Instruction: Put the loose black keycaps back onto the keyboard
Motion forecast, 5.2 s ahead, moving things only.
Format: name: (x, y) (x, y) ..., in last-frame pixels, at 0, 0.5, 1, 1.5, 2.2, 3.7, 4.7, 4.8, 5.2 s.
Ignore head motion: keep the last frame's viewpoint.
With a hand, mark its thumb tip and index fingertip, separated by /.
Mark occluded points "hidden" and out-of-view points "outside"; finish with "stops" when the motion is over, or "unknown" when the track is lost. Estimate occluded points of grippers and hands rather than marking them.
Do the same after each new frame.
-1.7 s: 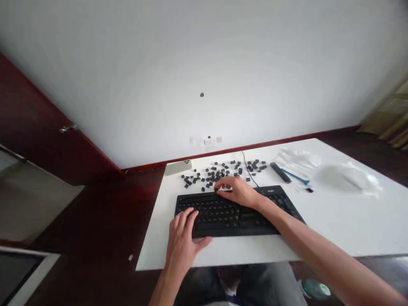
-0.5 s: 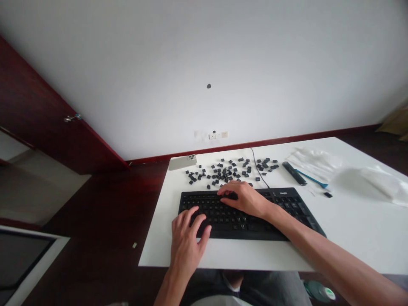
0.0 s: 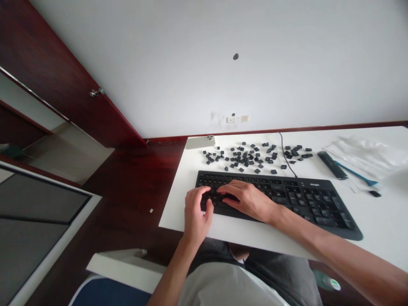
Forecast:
left hand: (207, 199)/(211, 190) (206, 200)/(212, 192) (203, 199)/(208, 191) (206, 199)/(212, 193) (210, 201)/(216, 195) (211, 201)/(218, 197) (213, 206)/(216, 191) (215, 206)/(217, 192) (217, 206)/(218, 194)
right hand: (225, 199)/(216, 193) (223, 200)/(220, 201) (223, 200)/(220, 204) (223, 200)/(217, 201) (224, 201)/(220, 203) (224, 203)/(221, 204) (231, 200)/(220, 199) (231, 201)/(219, 198) (229, 205)/(218, 197)

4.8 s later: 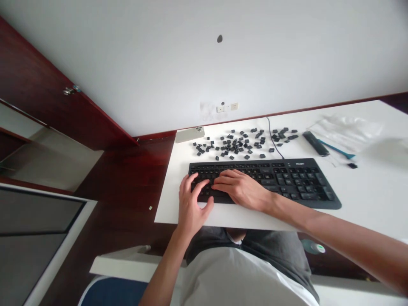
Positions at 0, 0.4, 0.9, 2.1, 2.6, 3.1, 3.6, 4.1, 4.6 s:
black keyboard: (260, 182) (260, 182) (260, 182) (255, 178) (251, 178) stops
left hand: (208, 196)/(208, 182) (210, 195)/(210, 184) (213, 199)/(211, 182) (203, 146)/(203, 142) (200, 139)/(200, 142) (200, 139)/(201, 141) (201, 139)/(202, 141) (205, 140)/(205, 143) (209, 143)/(209, 145)
right hand: (223, 189)/(211, 187) (221, 192)/(209, 187) (219, 197)/(212, 189) (267, 196)/(264, 183) (253, 142)/(247, 142) (228, 141)/(223, 142) (229, 140)/(224, 140) (230, 140)/(226, 140) (254, 141)/(255, 141)

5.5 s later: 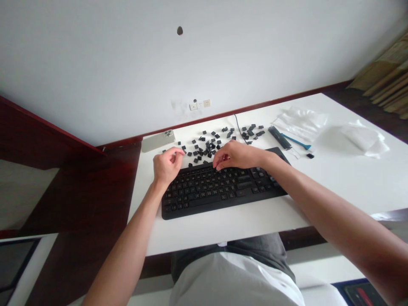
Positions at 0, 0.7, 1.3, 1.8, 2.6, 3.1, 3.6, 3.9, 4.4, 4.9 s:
black keycap: hidden hidden hidden hidden (233, 140) (229, 139) (211, 173) (213, 179) (218, 176) (218, 178)
left hand: (179, 154)/(185, 156) (173, 152)/(179, 153) (175, 153)/(181, 153) (166, 150)/(171, 150) (137, 142)/(141, 140) (140, 143)/(145, 140) stops
right hand: (217, 168)/(214, 170) (216, 167)/(214, 169) (217, 167)/(215, 168) (235, 145)/(232, 144) (235, 136)/(233, 138) (232, 136)/(228, 139) (212, 172)/(210, 173) (213, 175)/(211, 179) (219, 174)/(217, 177) (221, 174)/(219, 179)

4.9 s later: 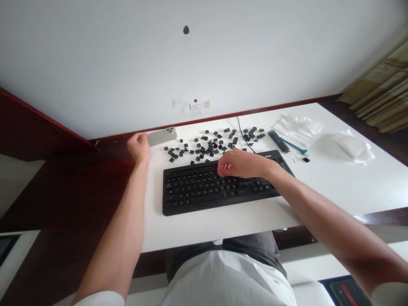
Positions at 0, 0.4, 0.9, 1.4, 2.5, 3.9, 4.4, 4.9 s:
black keycap: hidden hidden hidden hidden (228, 142) (231, 171) stops
right hand: (223, 172)/(220, 178) (223, 172)/(221, 177) (222, 169)/(221, 173) (233, 138)/(231, 140) (230, 141)/(229, 142) (233, 171)/(228, 171) (233, 170)/(230, 173) (234, 170)/(230, 175)

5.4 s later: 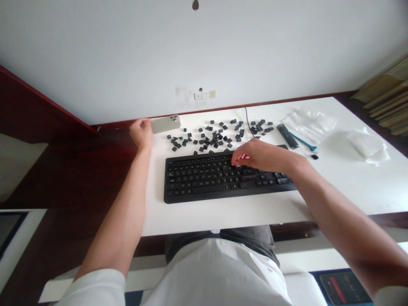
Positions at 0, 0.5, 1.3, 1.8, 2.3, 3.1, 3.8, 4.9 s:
right hand: (240, 161)/(233, 167) (243, 160)/(238, 167) (231, 170)/(228, 166) (242, 168)/(237, 162) (239, 167)/(235, 164) (239, 169)/(233, 159) (238, 169)/(235, 166) (232, 169)/(236, 163)

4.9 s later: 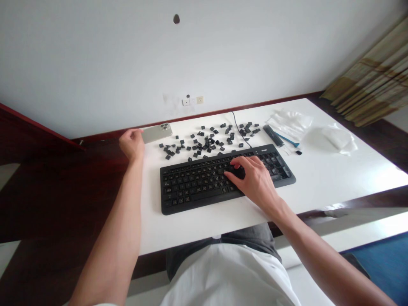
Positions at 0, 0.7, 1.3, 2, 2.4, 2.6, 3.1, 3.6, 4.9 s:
right hand: (227, 172)/(230, 166) (235, 170)/(231, 167) (234, 169)/(231, 174) (235, 168)/(232, 175) (230, 169)/(226, 172) (222, 172)/(219, 174) (222, 170)/(222, 177) (225, 170)/(226, 180) (188, 153)/(184, 157)

